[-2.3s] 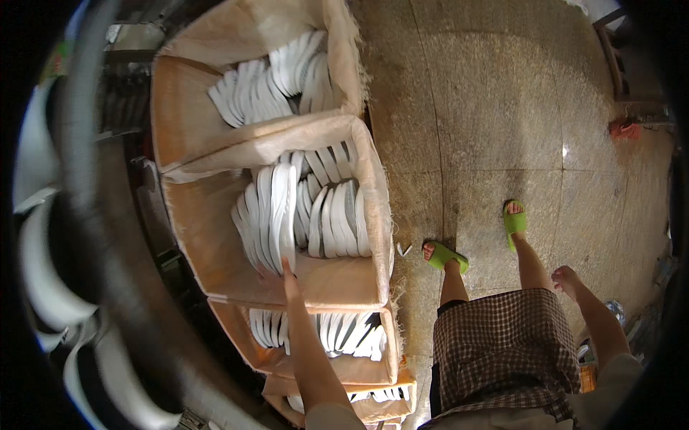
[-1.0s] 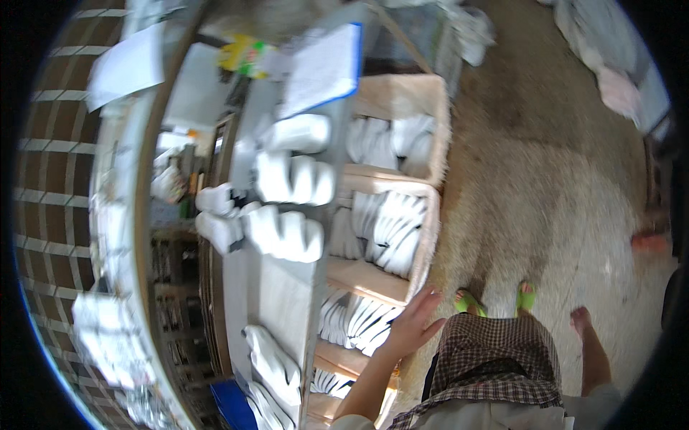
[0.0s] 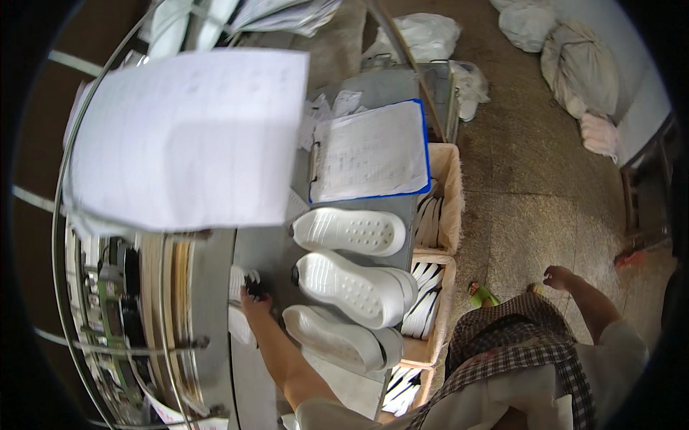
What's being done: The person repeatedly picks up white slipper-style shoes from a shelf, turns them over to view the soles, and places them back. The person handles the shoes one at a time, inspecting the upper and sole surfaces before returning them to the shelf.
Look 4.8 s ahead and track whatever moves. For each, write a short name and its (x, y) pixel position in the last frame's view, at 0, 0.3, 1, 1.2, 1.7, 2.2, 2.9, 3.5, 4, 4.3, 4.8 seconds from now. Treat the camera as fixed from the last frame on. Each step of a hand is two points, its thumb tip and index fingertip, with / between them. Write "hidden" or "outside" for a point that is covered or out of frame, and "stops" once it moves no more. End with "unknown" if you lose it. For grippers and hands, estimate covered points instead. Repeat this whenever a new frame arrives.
stack of white soles with black tread: (245, 285) (228, 283) (535, 174) (545, 165) (550, 159) (542, 181) (533, 192) (527, 200) (522, 204) (524, 190) (529, 175)
left hand: (237, 286)/(248, 285) (231, 301)/(237, 294) (542, 239)/(504, 213) (534, 188)/(508, 173) (538, 170)/(515, 158) (526, 171)/(525, 170) (547, 171)/(545, 159) (537, 177)/(549, 165) (532, 181)/(546, 172) (510, 188)/(508, 185) (524, 192)/(503, 170)
right hand: (543, 282)/(547, 274) (515, 251)/(513, 244) (570, 201)/(526, 163) (590, 196)/(545, 149) (608, 184)/(563, 129) (575, 152)/(539, 169) (555, 152)/(533, 191) (552, 158)/(529, 194) (548, 164)/(526, 201) (557, 157)/(527, 182) (586, 189)/(545, 142)

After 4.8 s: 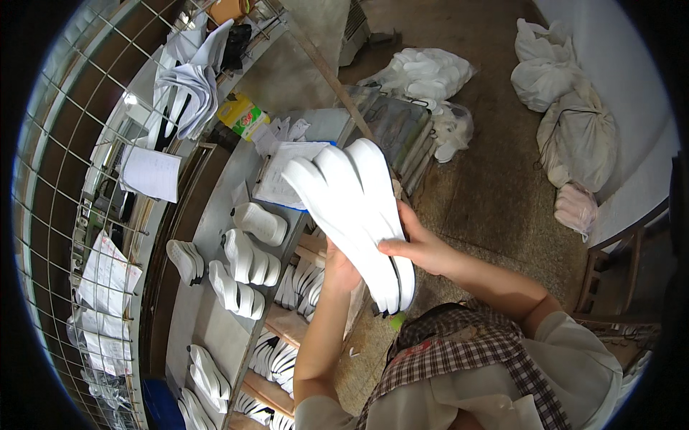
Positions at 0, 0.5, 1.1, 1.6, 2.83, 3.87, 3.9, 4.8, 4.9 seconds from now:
stack of white soles with black tread: (357, 220) (345, 217) (354, 250) (272, 300) (266, 291) (309, 274) (310, 273) (351, 255) (361, 255)
white sole with black tread: hidden hidden hidden (314, 217) (254, 221) stops
left hand: (349, 232)/(350, 212) (348, 233)/(348, 214) (347, 245)/(363, 233) (278, 306)/(288, 268) (284, 282)/(290, 262) (310, 258)/(320, 241) (315, 262)/(313, 244) (271, 288)/(274, 287) (257, 289)/(275, 287)
right hand: (379, 245)/(383, 200) (389, 259)/(385, 197) (408, 251)/(389, 228) (367, 235)/(344, 217) (306, 299)/(290, 265) (343, 308)/(328, 258) (345, 308)/(332, 256) (374, 256)/(362, 248) (379, 253)/(370, 252)

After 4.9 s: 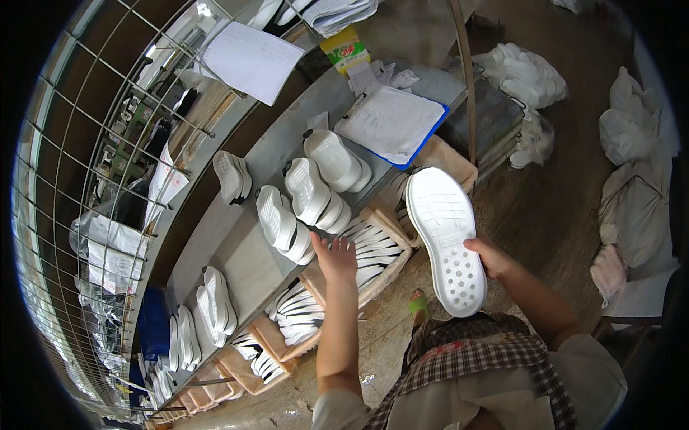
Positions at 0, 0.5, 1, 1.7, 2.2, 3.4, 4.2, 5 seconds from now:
stack of white soles with black tread: (447, 239) (415, 253) (414, 270) (488, 320) (422, 193) (436, 171) hidden hidden
stack of white shoe soles: (315, 196) (339, 227) (445, 291) (492, 308) (405, 182) (417, 171) hidden hidden
stack of white soles with black tread: (233, 176) (233, 176) (233, 176) (233, 176) (233, 176) (233, 176) (235, 197) (388, 205)
left hand: (311, 234)/(327, 235) (341, 263)/(354, 254) (414, 332)/(414, 326) (429, 335)/(438, 315) (393, 216)/(384, 200) (434, 255)/(430, 237) (225, 203)/(227, 204) (342, 286)/(352, 258)
right hand: (461, 242)/(446, 235) (417, 250)/(409, 247) (415, 263)/(404, 264) (462, 307)/(453, 314) (504, 317)/(502, 319) (495, 325)/(495, 326) (467, 297)/(474, 293) (409, 221)/(391, 196)

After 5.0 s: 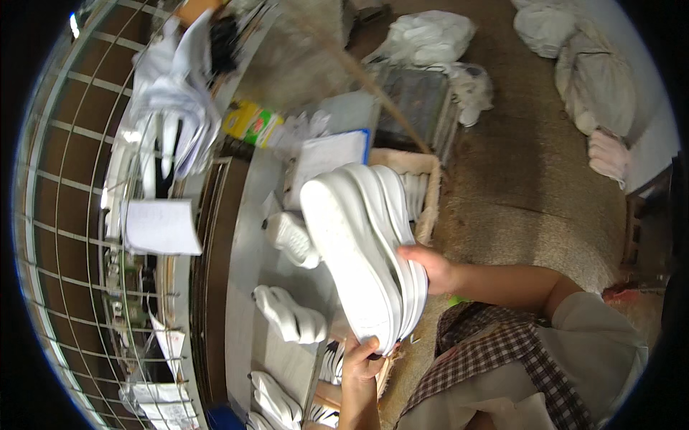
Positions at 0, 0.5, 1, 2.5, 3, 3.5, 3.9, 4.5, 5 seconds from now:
stack of white soles with black tread: (366, 256) (438, 213) (450, 206) (426, 241) (308, 334) (267, 351) (289, 302) (376, 219) (398, 201)
white sole with black tread: hidden hidden hidden (469, 246) (368, 230) (297, 224) (296, 230) (292, 249) (292, 249)
left hand: (370, 341)/(367, 309) (423, 230)/(419, 210) (418, 217)/(439, 199) (409, 229)/(430, 223) (333, 316)/(318, 300) (260, 339)/(256, 321) (276, 298)/(286, 275) (402, 231)/(400, 197) (426, 215)/(418, 182)
right hand: (393, 258)/(367, 241) (479, 255)/(465, 192) (486, 218)/(466, 179) (459, 200)/(436, 227) (357, 202)/(352, 214) (289, 210)/(294, 208) (282, 258)/(289, 268) (455, 256)/(420, 203) (487, 245)/(454, 189)

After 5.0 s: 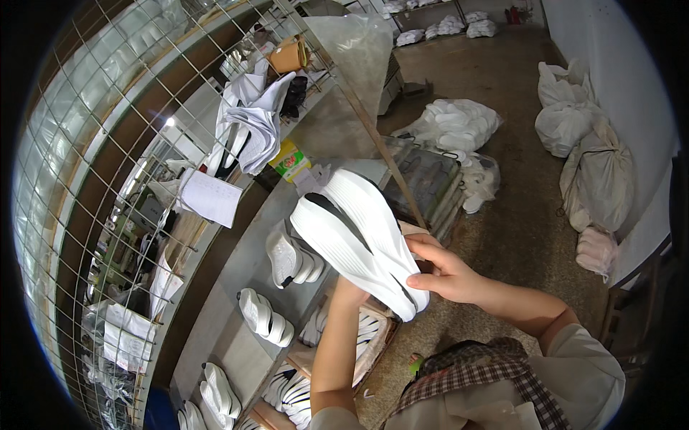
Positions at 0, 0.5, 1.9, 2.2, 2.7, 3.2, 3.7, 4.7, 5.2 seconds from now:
stack of white soles with black tread: (361, 243) (361, 241) (379, 257) (375, 258) (379, 263) (377, 268) (331, 290) (246, 378) (217, 380)
left hand: (378, 259)/(381, 237) (379, 252)/(385, 234) (377, 246)/(393, 239) (377, 252)/(386, 238) (382, 259)/(396, 250) (377, 267)/(389, 260) (339, 285)/(353, 256) (256, 366)/(257, 349) (213, 380)/(221, 366)
right hand: (409, 282)/(395, 241) (406, 283)/(395, 235) (424, 244)/(403, 241) (420, 259)/(403, 253) (423, 267)/(411, 263) (424, 293)/(414, 273) (450, 245)/(419, 245) (285, 405)/(251, 381) (224, 379)/(224, 370)

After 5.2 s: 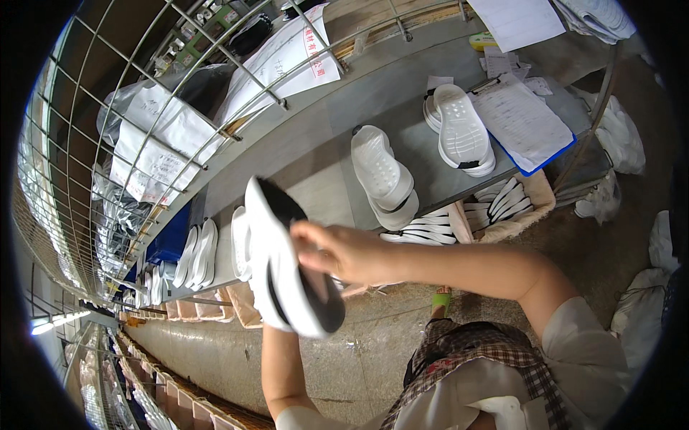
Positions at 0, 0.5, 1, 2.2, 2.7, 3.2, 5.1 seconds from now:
stack of white shoe soles: (384, 177) (384, 177) (400, 214) (502, 157) (481, 181) (488, 181) hidden
stack of white soles with black tread: (289, 258) (375, 162) (378, 170) (498, 182) (479, 197) (489, 199) hidden
white shoe sole: (474, 161) hidden hidden hidden hidden hidden (482, 214)
white sole with black tread: (461, 127) (461, 127) (461, 127) hidden hidden hidden (443, 223)
left hand: (276, 248)/(298, 228) (351, 148)/(358, 148) (371, 193)/(379, 184) (486, 163)/(474, 151) (472, 198)/(468, 177) (473, 205)/(471, 185) (424, 220)/(445, 208)
right hand: (301, 262)/(302, 237) (353, 135)/(362, 145) (366, 145)/(363, 153) (505, 185)/(509, 184) (463, 218)/(464, 217) (474, 227)/(474, 224) (491, 247)/(493, 210)

